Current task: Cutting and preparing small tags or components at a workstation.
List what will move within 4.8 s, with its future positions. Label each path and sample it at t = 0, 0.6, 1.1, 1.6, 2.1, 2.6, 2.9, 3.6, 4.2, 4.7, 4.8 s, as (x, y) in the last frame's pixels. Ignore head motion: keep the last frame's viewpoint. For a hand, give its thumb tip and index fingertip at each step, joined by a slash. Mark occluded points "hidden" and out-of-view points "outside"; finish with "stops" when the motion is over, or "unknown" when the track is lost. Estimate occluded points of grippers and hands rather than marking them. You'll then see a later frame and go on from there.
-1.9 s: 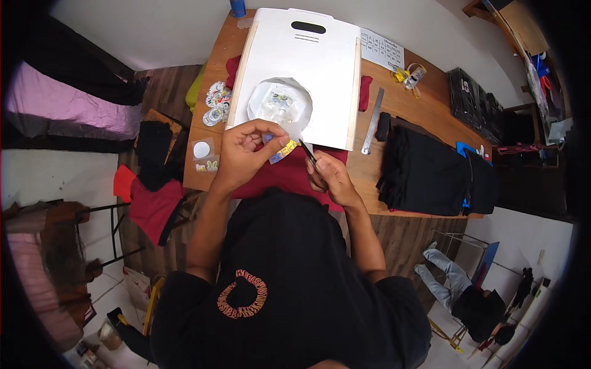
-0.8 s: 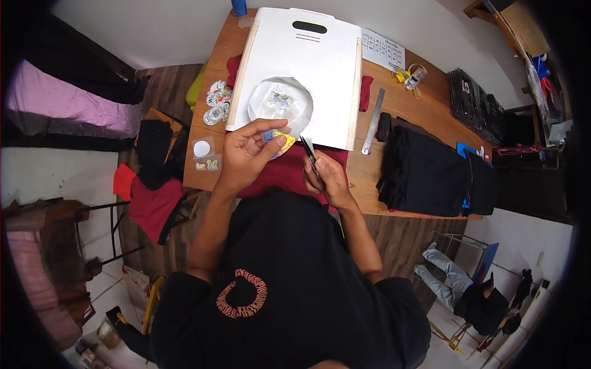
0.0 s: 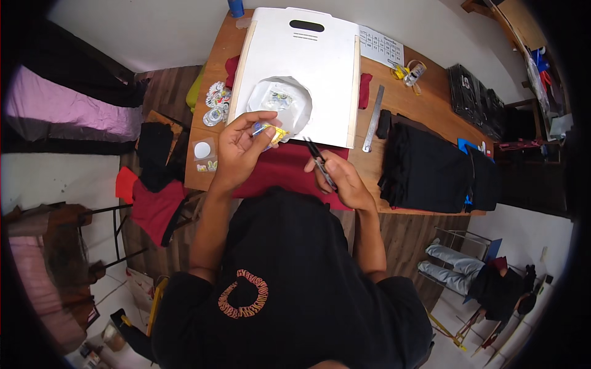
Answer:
yellow and blue printed sticker: (272, 132) (279, 140) (279, 143) (280, 138) (280, 131) stops
small black scissors: (319, 161) (309, 157) (306, 153) (306, 156) (304, 158) (304, 157) (303, 157) hidden hidden (302, 161) (301, 162)
left hand: (268, 128)/(271, 111) (275, 134)/(279, 118) (278, 141)/(283, 122) (276, 138)/(269, 120) (277, 134)/(278, 113) stops
right hand: (330, 154)/(308, 163) (317, 154)/(303, 168) (313, 154)/(302, 167) (311, 156)/(302, 169) (308, 156)/(296, 169) stops

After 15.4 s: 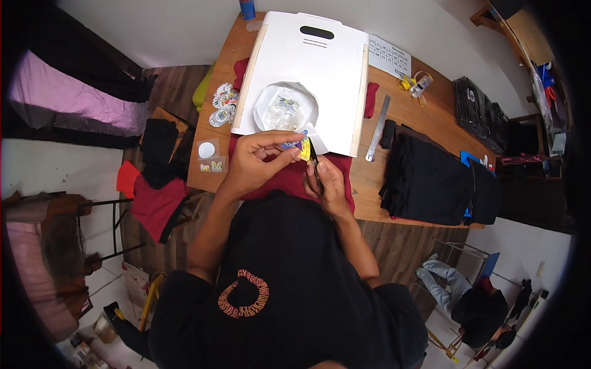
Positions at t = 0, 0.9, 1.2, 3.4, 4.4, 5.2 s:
left hand: (291, 152)/(297, 132) (292, 150)/(297, 127) (291, 151)/(297, 127) (287, 148)/(297, 128) (292, 145)/(296, 129) (286, 139)/(287, 121)

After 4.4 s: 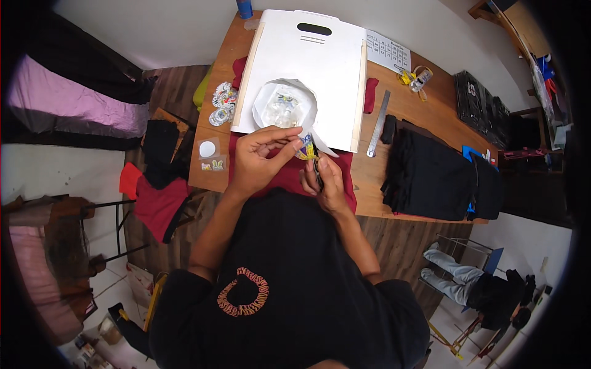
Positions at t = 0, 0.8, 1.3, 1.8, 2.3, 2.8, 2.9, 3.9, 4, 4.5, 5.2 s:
left hand: (291, 141)/(295, 125) (286, 136)/(286, 118) (287, 138)/(288, 121) (294, 146)/(298, 133) (291, 147)/(293, 137) (290, 149)/(292, 139) (290, 149)/(292, 139) (292, 148)/(295, 134) stops
right hand: (321, 154)/(305, 167) (321, 155)/(303, 166) (319, 155)/(299, 163) (319, 155)/(296, 159) (314, 159)/(294, 160) (311, 159)/(293, 161) (310, 159)/(293, 161) (314, 158)/(298, 164) (314, 157)/(299, 165) (316, 155)/(297, 163) (316, 155)/(295, 158)

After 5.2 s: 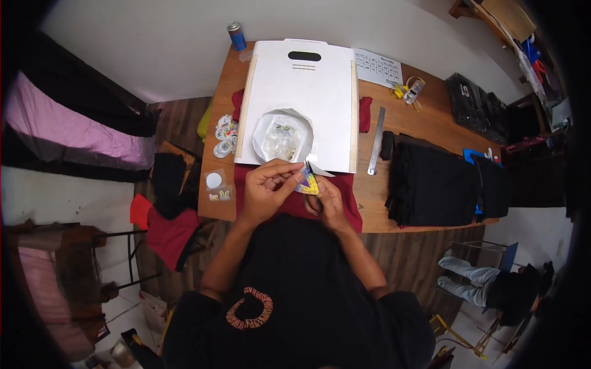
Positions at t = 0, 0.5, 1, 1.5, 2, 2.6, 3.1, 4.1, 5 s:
yellow and blue printed sticker: (307, 182) (302, 181) (300, 182) (298, 183) (295, 184) (294, 183) (294, 184) (295, 165) (290, 161)
small black scissors: (314, 191) (314, 186) (313, 185) (313, 184) (314, 183) (314, 184) (314, 185) (314, 174) (310, 177)
left hand: (294, 176)/(297, 162) (291, 172)/(295, 160) (289, 171)/(294, 162) (288, 171)/(294, 162) (288, 172)/(293, 163) (288, 173)/(294, 164) (290, 174)/(294, 164) (292, 163)/(281, 141) (286, 161)/(285, 143)
right hand: (319, 180)/(299, 184) (316, 182)/(303, 189) (316, 182)/(302, 190) (317, 183)/(308, 195) (319, 183)/(312, 196) (317, 185)/(313, 198) (318, 184)/(313, 198) (317, 175)/(307, 186) (313, 178)/(302, 190)

